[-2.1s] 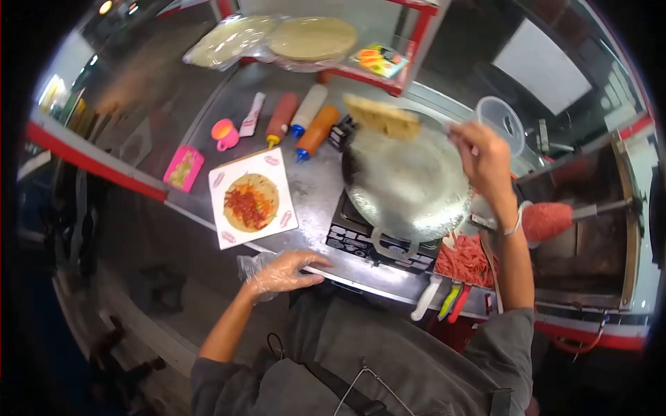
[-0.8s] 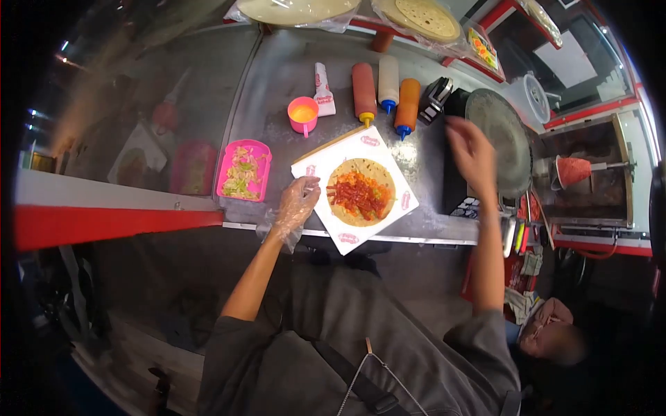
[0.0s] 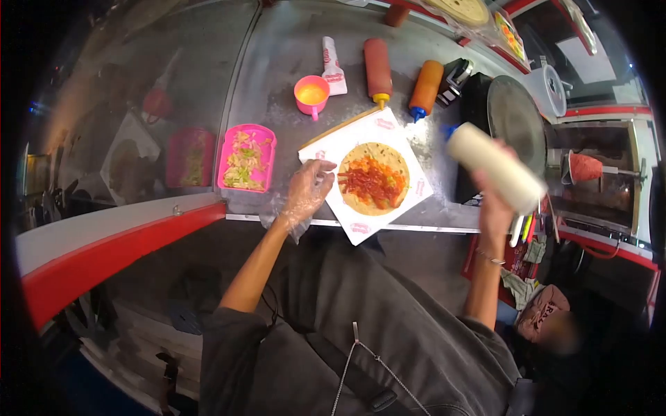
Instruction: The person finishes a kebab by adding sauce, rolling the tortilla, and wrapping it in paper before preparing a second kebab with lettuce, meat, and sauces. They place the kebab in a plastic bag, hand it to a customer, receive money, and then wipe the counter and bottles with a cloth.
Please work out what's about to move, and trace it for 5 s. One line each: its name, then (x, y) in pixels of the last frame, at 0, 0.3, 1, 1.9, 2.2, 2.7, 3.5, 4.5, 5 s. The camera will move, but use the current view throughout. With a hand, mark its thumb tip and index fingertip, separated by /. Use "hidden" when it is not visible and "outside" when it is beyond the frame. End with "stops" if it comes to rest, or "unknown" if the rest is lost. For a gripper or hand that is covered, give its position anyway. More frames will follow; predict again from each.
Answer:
white sauce squeeze bottle: (494, 166) (446, 192) (453, 180) (412, 179) (439, 193) (402, 70) (398, 57) stops
large tortilla with meat and sauce: (373, 179) (373, 179) (373, 179) (373, 179) (373, 179) (373, 179) (379, 173) (373, 180) (379, 191)
left hand: (331, 176)/(332, 168) (336, 172)/(333, 162) (340, 179)/(334, 169) (325, 184)/(328, 176) (335, 181)/(330, 172) (338, 178)/(337, 172) (357, 180)/(349, 169) (370, 188)/(381, 181) (365, 200)/(385, 192)
right hand: (480, 169)/(495, 149) (433, 201)/(443, 181) (442, 187)/(447, 171) (396, 191)/(412, 172) (426, 206)/(438, 187) (384, 60)/(408, 56) (401, 145)/(401, 141) (398, 174)/(398, 175) (401, 154)/(405, 141)

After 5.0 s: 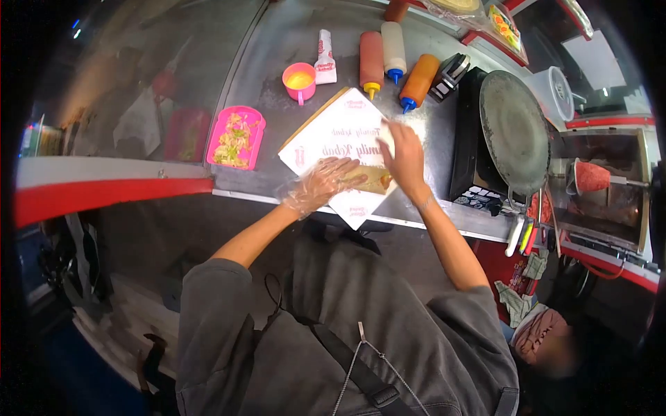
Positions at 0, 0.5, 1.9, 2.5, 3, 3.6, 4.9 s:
printed white kebab wrapping paper: (349, 156) (355, 162) (353, 168) (357, 156) (351, 157) (344, 169) (342, 166)
left hand: (345, 185)/(365, 178) (349, 182)/(364, 167) (347, 187)/(354, 168) (368, 172)/(353, 148) (370, 179)/(352, 158) (326, 193)/(300, 170) (333, 157)/(334, 149)
right hand: (381, 139)/(384, 125) (370, 210)/(371, 204) (363, 184)/(363, 171) (369, 152)/(369, 148) (342, 139)/(352, 132) (363, 170)/(350, 152) (354, 168)/(356, 161)

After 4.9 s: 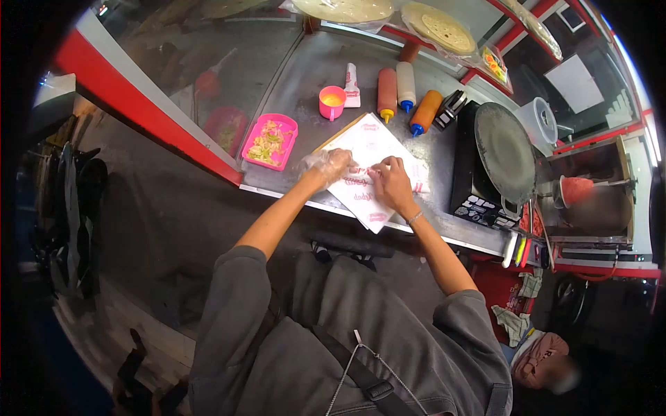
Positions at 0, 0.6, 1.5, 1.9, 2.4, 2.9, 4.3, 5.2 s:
printed white kebab wrapping paper: (361, 176) (362, 189) (381, 177) (375, 170) (372, 169) (393, 181) (373, 164) (370, 152)
left hand: (355, 165)/(355, 161) (340, 188)/(349, 176) (364, 180)/(372, 169) (365, 180)/(370, 167) (362, 179)/(370, 166) (375, 189)/(376, 192) (375, 185)/(368, 185) (372, 212)/(386, 180)
right hand: (373, 174)/(375, 169) (374, 194)/(373, 184) (439, 125)/(449, 123) (444, 113)/(444, 114) (375, 170)/(384, 178) (387, 176)/(399, 180) (383, 186)/(387, 182) (450, 107)/(446, 111)

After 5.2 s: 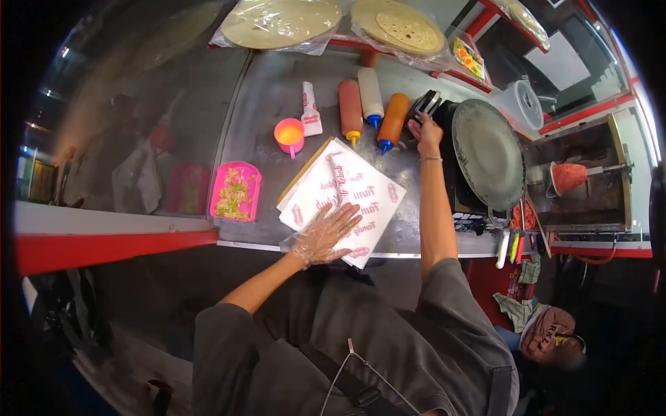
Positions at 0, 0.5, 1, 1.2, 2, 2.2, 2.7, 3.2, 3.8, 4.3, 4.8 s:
printed white kebab wrapping paper: (339, 187) (341, 186) (343, 183) (339, 162) (283, 109) (287, 118) (307, 175) (301, 170) (296, 160) (282, 122) (287, 132)
small pink cup: (289, 135) (289, 135) (289, 135) (289, 135) (287, 130) (266, 121) (255, 123) stops
left hand: (351, 251)/(360, 216) (351, 250)/(358, 215) (362, 247)/(358, 214) (358, 230)/(354, 209) (294, 141)/(275, 117) (273, 130)/(254, 112) (321, 240)/(320, 220) (334, 230)/(322, 197) (328, 220)/(313, 181) (312, 147)/(303, 118) (316, 145)/(310, 117)
right hand: (422, 112)/(419, 115) (360, 190)/(361, 185) (342, 191)/(353, 179) (333, 175)/(348, 156) (312, 111)/(305, 104) (324, 133)/(303, 126) (321, 199)/(320, 194) (309, 185)/(298, 164) (300, 145)/(301, 142) (317, 120)/(321, 119) (314, 122)/(318, 115)

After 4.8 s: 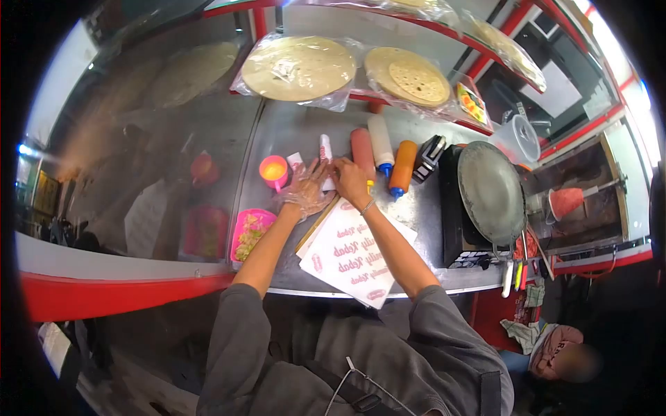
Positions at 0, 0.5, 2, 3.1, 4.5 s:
metal tongs: hidden (527, 241) (542, 194) (398, 251) (423, 263)
handful of shredded lettuce: hidden hidden hidden (253, 234) (370, 245)
left hand: (332, 194)/(326, 167) (433, 79)/(411, 66) (263, 235)/(252, 229) (254, 242)/(253, 232) (367, 256)/(372, 237)
right hand: (331, 172)/(334, 165) (534, 236)/(540, 232) (549, 214)/(549, 202) (417, 269)/(416, 255) (443, 274)/(440, 267)

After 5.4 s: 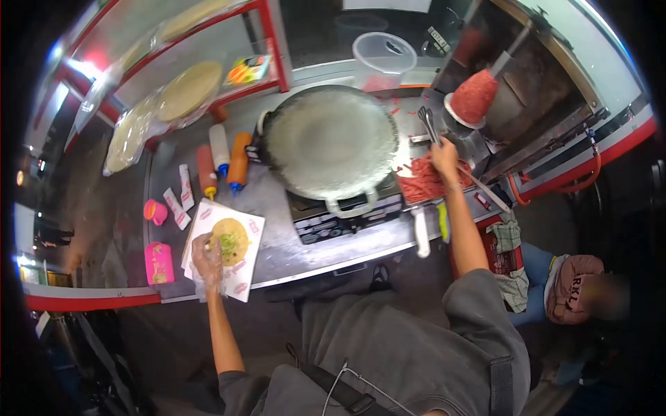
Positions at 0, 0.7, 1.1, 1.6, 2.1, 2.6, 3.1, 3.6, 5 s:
red sauce squeeze bottle: (206, 170) (206, 170) (206, 170) (206, 170) (206, 170) (206, 170) (206, 170) (206, 170) (211, 216)
metal tongs: (432, 130) (425, 130) (389, 121) (417, 117) (265, 172) (224, 243) (215, 244) hidden hidden
bunch of red meat strips: hidden (394, 108) (391, 100) (405, 103) (226, 177) (195, 261) (213, 256) (220, 253) (208, 261)
left hand: (219, 243)/(214, 236) (276, 339)/(278, 339) (294, 339)/(296, 339) (236, 322)/(235, 320) (195, 269)/(188, 260) (218, 260)/(206, 240) (219, 261)/(213, 248) (226, 264)/(218, 247) (212, 277)/(211, 272)
right hand: (434, 143)/(436, 139) (434, 143)/(432, 137) (395, 128)/(388, 134) (428, 131)/(421, 132) (292, 189)/(288, 191) (240, 238)/(227, 232) (229, 240)/(227, 233) (333, 168)/(327, 148) (205, 226)/(215, 208)

